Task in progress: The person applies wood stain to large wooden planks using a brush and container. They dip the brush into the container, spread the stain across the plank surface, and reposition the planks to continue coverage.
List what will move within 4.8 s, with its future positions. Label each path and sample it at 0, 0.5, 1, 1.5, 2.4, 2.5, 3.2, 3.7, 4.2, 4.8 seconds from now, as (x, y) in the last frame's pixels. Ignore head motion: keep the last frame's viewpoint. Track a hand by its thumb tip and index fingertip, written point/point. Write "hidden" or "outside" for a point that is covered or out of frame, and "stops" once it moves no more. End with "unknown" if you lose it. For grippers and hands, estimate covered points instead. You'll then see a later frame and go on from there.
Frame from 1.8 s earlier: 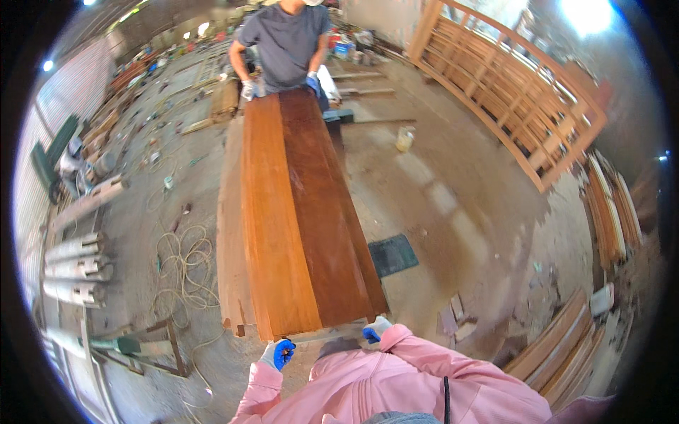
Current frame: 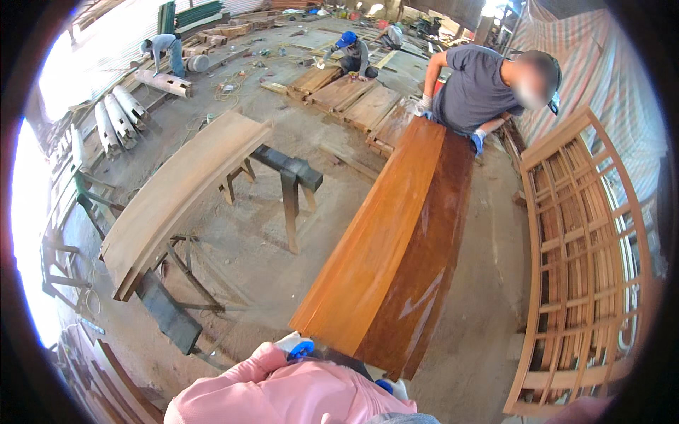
two-tone stained wooden plank: (401, 244) (435, 190) (447, 154) (451, 148) (450, 112) (452, 115) (442, 145) (425, 162) (425, 160) (437, 150)
left hand: (311, 352)/(306, 355) (349, 302)/(346, 303) (355, 232)/(353, 234) (349, 177)/(353, 178) (397, 161)/(396, 162) (407, 167)/(407, 169) (411, 182)/(410, 184) (403, 183)/(401, 184) (401, 178)/(400, 180) (371, 177)/(361, 178)
right hand: (375, 385)/(377, 383) (412, 337)/(412, 338) (410, 270)/(408, 273) (399, 211)/(397, 228) (432, 191)/(435, 197) (443, 192)/(444, 196) (443, 206)/(443, 210) (429, 198)/(429, 199) (427, 196)/(427, 197) (427, 226)/(427, 232)

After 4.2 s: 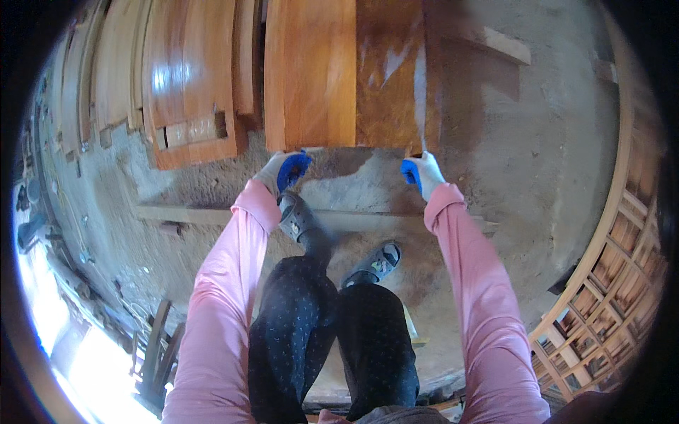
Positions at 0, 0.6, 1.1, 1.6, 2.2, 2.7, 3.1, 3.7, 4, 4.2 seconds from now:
two-tone stained wooden plank: (350, 64) outside stops
left hand: (306, 155)/(307, 161) (250, 333)/(238, 321) (172, 337)/(173, 326) (224, 354)/(225, 342) (395, 411)/(397, 407) (452, 405)/(455, 405) (400, 416)/(399, 415) (353, 414)/(350, 410) (362, 394)/(352, 384) (367, 355)/(359, 344)
right hand: (404, 158)/(405, 157) (412, 335)/(414, 328) (375, 391)/(383, 382) (285, 399)/(285, 394) (328, 421)/(328, 418) (315, 410)/(310, 404) (369, 396)/(369, 390) (423, 386)/(425, 379) (424, 360)/(424, 351) (414, 337)/(406, 333)

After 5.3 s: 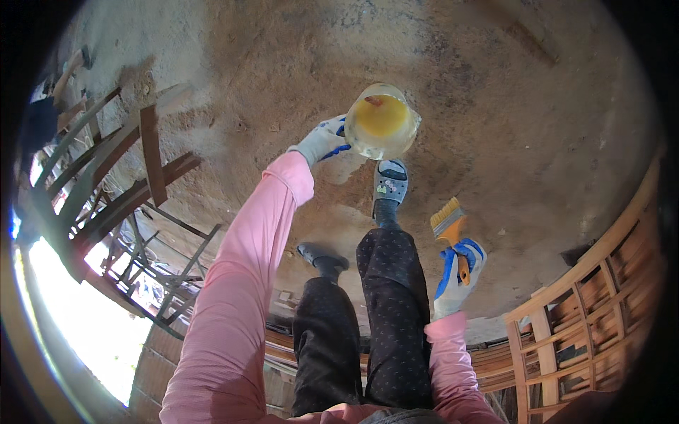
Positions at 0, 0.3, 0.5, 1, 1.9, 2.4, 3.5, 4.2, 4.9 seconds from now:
plastic jug of wood stain: (380, 123) (372, 145) (331, 201) (218, 359) (201, 380) (183, 377) (158, 358) (148, 353) (128, 331)
wide orange-handled paintbrush: (452, 231) (449, 242) (450, 273) (301, 382) (135, 363) (106, 341) (152, 359) (134, 346) (64, 241)
left hand: (358, 144)/(358, 121) (358, 175)/(356, 156) (328, 240)/(322, 209) (241, 368)/(239, 358) (221, 388)/(220, 382) (200, 385)/(199, 378) (173, 363)/(173, 355) (162, 358)/(163, 351) (140, 344)/(140, 338)
right hand: (451, 255)/(458, 248) (458, 262)/(462, 256) (458, 286)/(458, 281) (314, 397)/(304, 403) (144, 385)/(139, 385) (109, 359)/(106, 359) (152, 368)/(150, 364) (126, 362)/(127, 359) (56, 260)/(57, 257)

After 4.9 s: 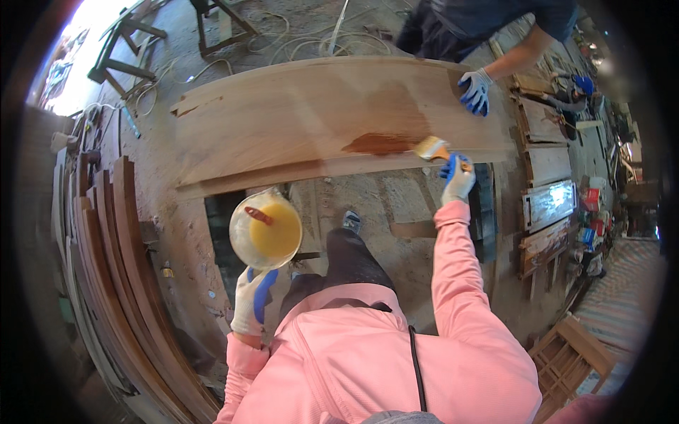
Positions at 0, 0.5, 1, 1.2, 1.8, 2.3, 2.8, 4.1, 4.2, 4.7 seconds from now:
plastic jug of wood stain: (266, 229) (299, 214) (323, 197) (329, 192) (355, 188) (358, 211) (385, 160) (340, 107) (341, 103) (332, 98)
wide orange-handled paintbrush: (438, 152) (433, 147) (451, 153) (502, 160) (418, 193) (385, 208) (453, 175) (491, 163) (501, 164) (500, 163)
left hand: (272, 273)/(273, 265) (304, 258)/(303, 249) (323, 249)/(328, 241) (323, 238)/(324, 229) (349, 228)/(349, 218) (343, 249)/(342, 240) (372, 201)/(371, 191) (312, 122)/(316, 126) (312, 120)/(315, 127) (308, 117)/(309, 124)
right hand: (455, 154)/(454, 154) (445, 146)/(442, 148) (458, 160)/(458, 156) (504, 162)/(504, 164) (435, 196)/(431, 183) (408, 205)/(402, 196) (488, 194)/(480, 185) (494, 174)/(493, 171) (503, 176)/(502, 173) (507, 174)/(504, 171)

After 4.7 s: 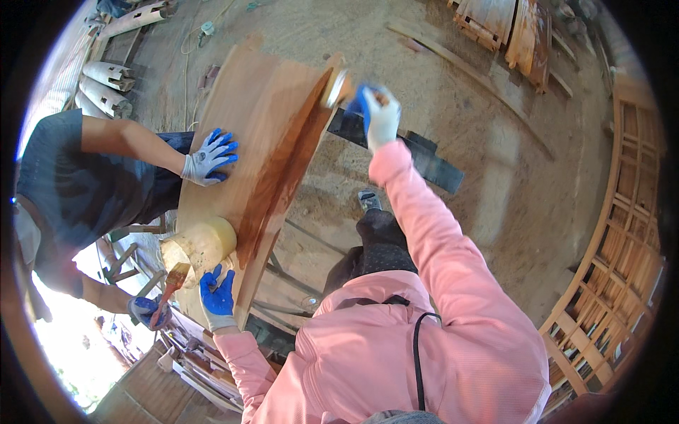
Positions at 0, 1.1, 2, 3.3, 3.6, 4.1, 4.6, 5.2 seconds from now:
wide orange-handled paintbrush: (343, 91) (354, 47) (266, 168) (318, 138) (362, 95) (339, 131) (341, 110) (331, 138)
right hand: (363, 89)/(360, 87) (355, 51)/(355, 53) (272, 153)/(276, 151) (323, 149)/(322, 139) (370, 101)/(369, 98) (372, 120)/(367, 119) (372, 114)/(369, 112) (358, 147)/(353, 147)

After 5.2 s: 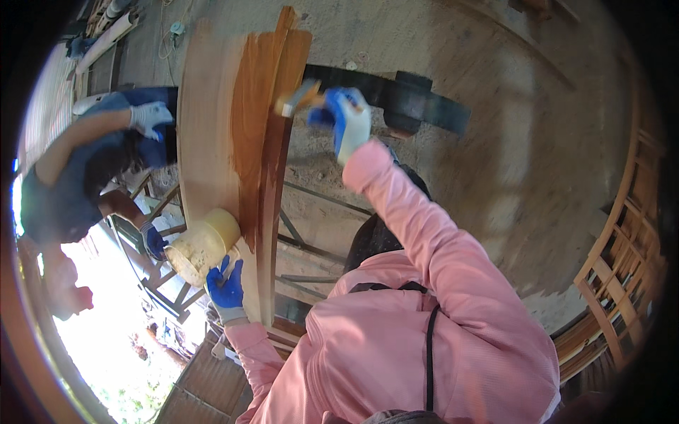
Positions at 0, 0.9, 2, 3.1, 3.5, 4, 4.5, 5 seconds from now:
plastic jug of wood stain: (203, 246) (222, 264) (231, 289) (221, 284) stops
wide orange-handled paintbrush: (302, 100) (277, 147) (218, 326) (215, 267) (273, 227) (263, 214) (270, 220) (267, 225)
left hand: (211, 272)/(216, 275) (237, 290)/(239, 283) (264, 302)/(257, 298) (240, 292)/(241, 289) (254, 289)/(243, 287) (249, 293)/(243, 289) (237, 297)/(238, 293) (233, 299)/(236, 298)
right hand: (335, 102)/(331, 103) (282, 161)/(283, 162) (217, 326)/(213, 320) (208, 261)/(210, 253) (283, 224)/(281, 220) (271, 208)/(271, 205) (281, 214)/(281, 210) (280, 223)/(280, 223)

